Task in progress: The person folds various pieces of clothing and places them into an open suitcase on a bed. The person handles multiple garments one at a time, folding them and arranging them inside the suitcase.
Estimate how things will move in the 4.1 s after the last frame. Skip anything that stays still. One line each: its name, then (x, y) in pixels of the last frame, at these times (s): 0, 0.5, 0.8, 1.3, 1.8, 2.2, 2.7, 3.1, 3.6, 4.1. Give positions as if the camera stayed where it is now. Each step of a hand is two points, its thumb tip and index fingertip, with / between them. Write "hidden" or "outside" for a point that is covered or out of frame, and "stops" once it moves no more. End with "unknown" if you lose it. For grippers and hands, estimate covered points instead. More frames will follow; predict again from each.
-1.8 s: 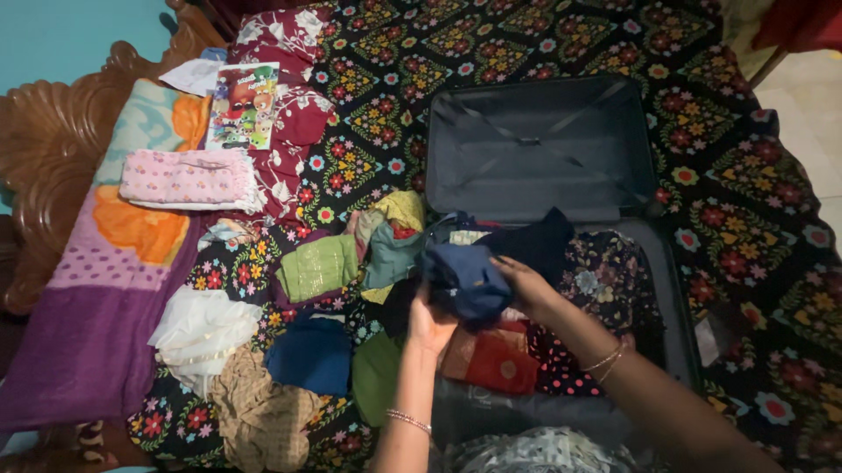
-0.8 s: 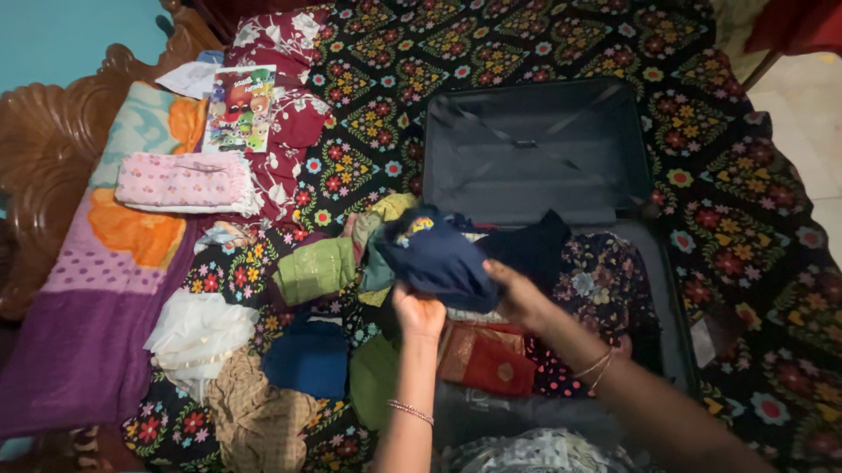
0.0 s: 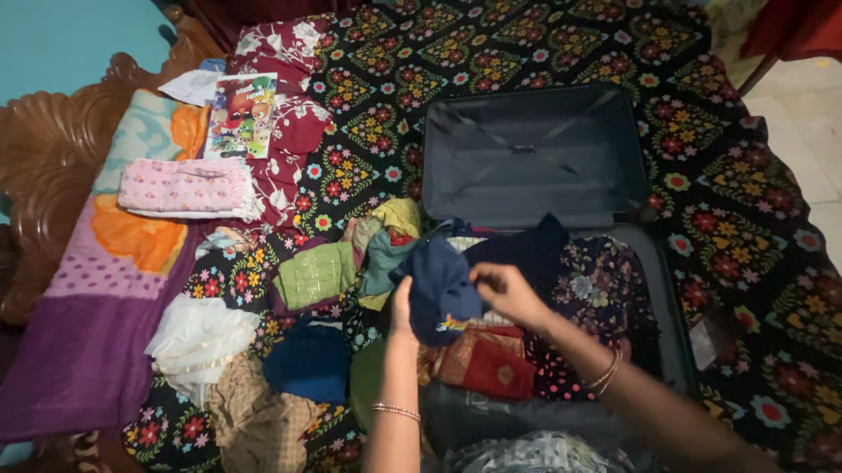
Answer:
navy blue pants: (447, 286) (467, 275) (477, 266) (463, 276) (469, 282) (466, 280) (471, 279) (473, 275) (467, 278) (469, 282)
left hand: (408, 276)/(433, 270) (452, 279)/(439, 262) (457, 287)/(445, 304) (450, 295)/(449, 304) (439, 292)/(450, 288) (454, 291)/(460, 285) (460, 315)/(457, 312) (453, 283)/(450, 275) (463, 288)/(454, 283) (443, 281)/(442, 274)
right hand: (475, 288)/(466, 287) (474, 288)/(481, 265) (503, 270)/(512, 245) (485, 282)/(485, 265) (489, 261)/(498, 257) (479, 279)/(482, 264) (482, 294)/(497, 286) (487, 309)/(499, 300) (475, 296)/(467, 265) (484, 291)/(489, 280)

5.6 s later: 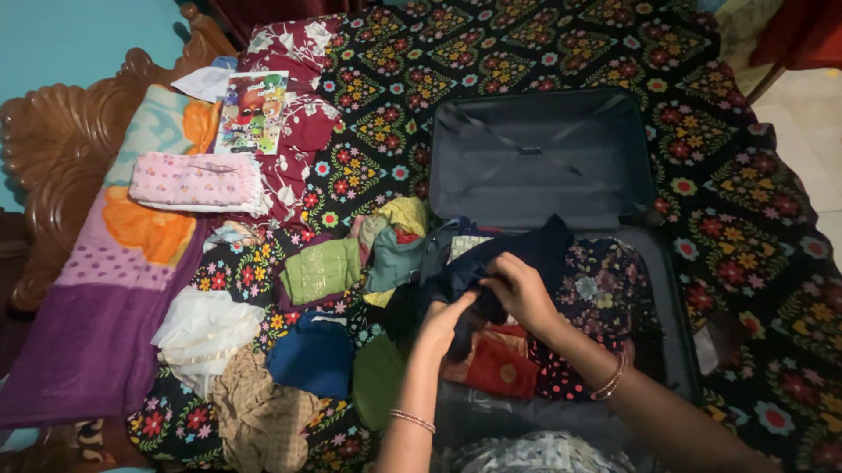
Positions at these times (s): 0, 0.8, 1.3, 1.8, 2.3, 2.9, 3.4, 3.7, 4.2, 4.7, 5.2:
navy blue pants: (471, 279) (463, 283) (486, 291) (484, 285) (472, 288) (455, 252) (449, 264) (460, 242) (490, 253) (476, 258) (462, 111)
left hand: (472, 293)/(469, 287) (430, 277)/(452, 272) (472, 301)/(464, 307) (458, 292)/(473, 287) (444, 286)/(460, 283) (314, 290)/(335, 271) (430, 261)/(452, 253) (478, 259)/(447, 232) (436, 284)/(434, 248) (409, 276)/(408, 264) (365, 159)/(352, 182)
right hand: (487, 282)/(494, 275) (478, 295)/(483, 279) (496, 259)/(495, 262) (495, 258)/(496, 256) (483, 295)/(481, 286) (696, 170)/(700, 166) (507, 261)/(503, 228) (518, 238)/(501, 203) (547, 196)/(526, 176) (559, 219)/(523, 217) (590, 45)/(592, 39)

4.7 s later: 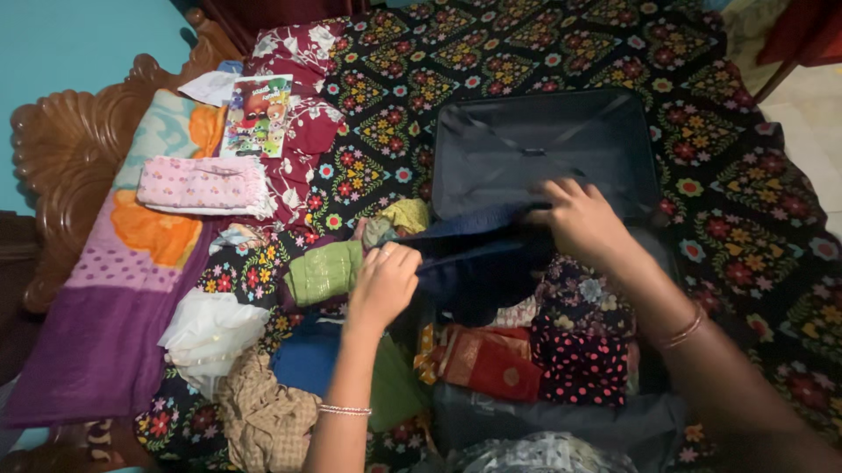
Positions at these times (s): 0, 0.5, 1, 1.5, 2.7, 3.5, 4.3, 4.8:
navy blue pants: (482, 260) (469, 114) (495, 325) (461, 119) (492, 248) (491, 257) (453, 151) (453, 146)
left hand: (415, 277)/(414, 266) (373, 161)/(360, 184) (454, 364)/(449, 361) (396, 185)/(390, 171) (400, 294)/(371, 289) (471, 214)/(443, 173) (454, 256)/(448, 243) (477, 247)/(450, 254)
right hand: (564, 222)/(528, 220) (595, 50)/(597, 44) (561, 369)/(553, 367) (591, 106)/(584, 103) (616, 281)/(605, 268) (480, 220)/(453, 149) (498, 103)/(472, 67) (518, 61)/(487, 19)

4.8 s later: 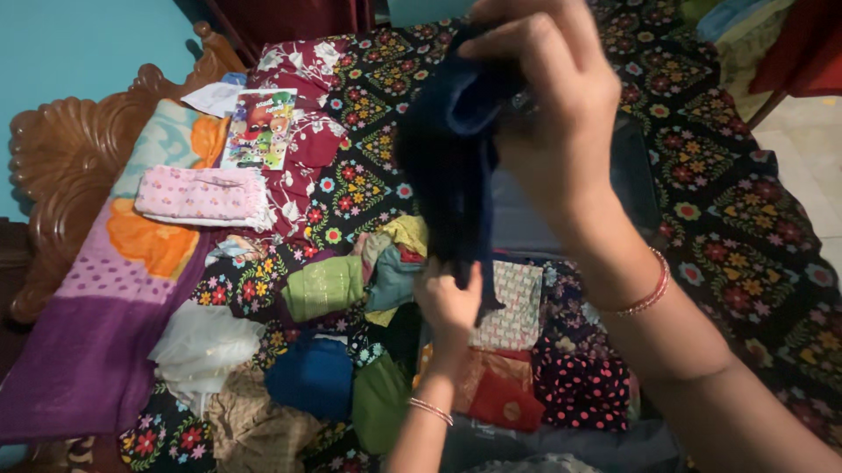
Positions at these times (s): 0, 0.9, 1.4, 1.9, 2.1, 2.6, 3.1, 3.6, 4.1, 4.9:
navy blue pants: (454, 164) (570, 269) (465, 296) (461, 297) (471, 304) (485, 328) (489, 274) (489, 255) (497, 316) (500, 319)
left hand: (474, 262)/(448, 269) (466, 337)/(459, 315) (505, 362)/(505, 358) (438, 317)/(452, 312) (436, 308)/(445, 309) (434, 314)/(439, 315) (437, 270)/(418, 253) (426, 217)/(420, 214) (439, 380)/(456, 374) (452, 332)/(458, 323)
right hand: (518, 87)/(492, 51) (649, 225)/(657, 223) (447, 260)/(425, 222) (514, 310)/(512, 308) (516, 292)/(507, 302) (522, 293)/(536, 279) (544, 251)/(561, 214) (536, 197)/(536, 173) (555, 374)/(543, 364) (546, 333)/(537, 315)

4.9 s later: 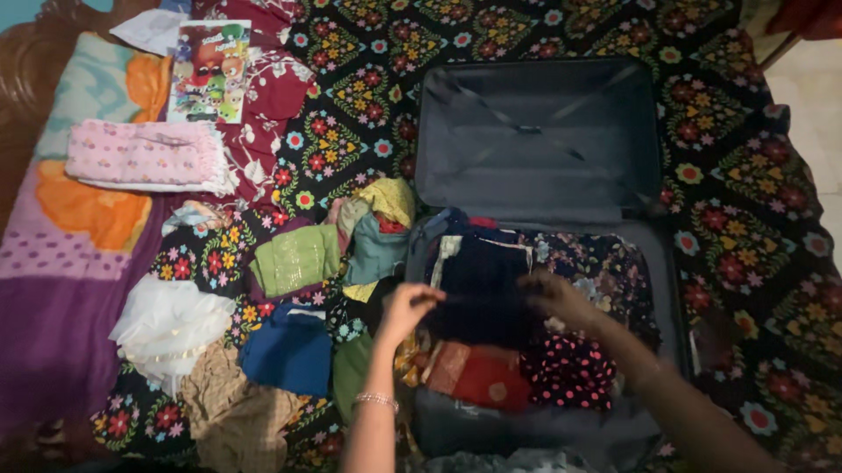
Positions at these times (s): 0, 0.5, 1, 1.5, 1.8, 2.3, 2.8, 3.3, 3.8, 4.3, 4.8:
navy blue pants: (482, 289) (490, 249) (486, 254) (482, 256) (489, 251) (478, 262) (480, 261) (478, 261) (471, 261) stops
light teal garment: (376, 251) (376, 251) (376, 251) (376, 251) (376, 251) (376, 251) (376, 251) (376, 251) (376, 251) (381, 250) (370, 268)
left hand: (432, 306)/(438, 297) (477, 313)/(478, 260) (467, 303)/(475, 267) (481, 328)/(475, 278) (486, 346)/(469, 285) (482, 331)/(472, 281) (476, 306)/(479, 277) (484, 334)/(477, 274) (388, 278)/(379, 278) (375, 267)/(373, 276) (347, 261)/(357, 264)
right hand: (530, 305)/(521, 285) (495, 323)/(486, 253) (494, 328)/(485, 262) (483, 290)/(484, 247) (448, 274)/(461, 242) (449, 266)/(461, 242) (471, 303)/(488, 260) (478, 326)/(496, 262) (478, 325)/(499, 257) (478, 321)/(501, 253) (473, 301)/(491, 238)

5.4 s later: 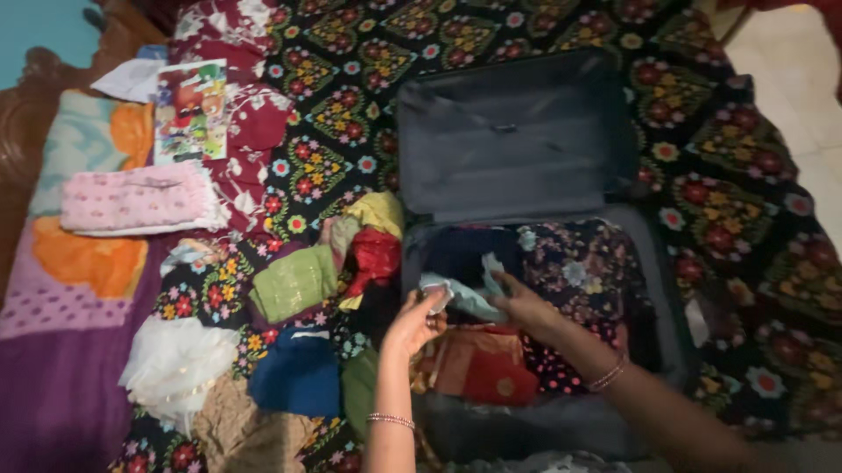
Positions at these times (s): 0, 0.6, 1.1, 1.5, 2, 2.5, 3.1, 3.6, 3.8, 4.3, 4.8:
light teal garment: (467, 294) (467, 214) (477, 268) (479, 268) (470, 254) stops
bright red patterned garment: (375, 256) (375, 256) (375, 256) (375, 256) (375, 256) (377, 266) (380, 326) (430, 290) (452, 329) (463, 310) (458, 332)
left hand: (439, 295)/(435, 291) (428, 249)/(409, 221) (458, 321)/(438, 293) (464, 321)/(461, 274) (421, 284)/(414, 261) (384, 279)/(379, 271) (361, 317)/(361, 298) (413, 333)/(395, 288) (425, 332)/(399, 289) (430, 333)/(410, 285) (436, 345)/(414, 296)
right hand: (487, 299)/(492, 274) (502, 240)/(503, 212) (502, 298)/(504, 267) (469, 317)/(464, 252) (459, 320)/(468, 252) (464, 318)/(468, 247) (447, 291)/(453, 267) (492, 265)/(469, 267) (489, 287)/(474, 304) (520, 287)/(489, 292) (505, 315)/(474, 317)

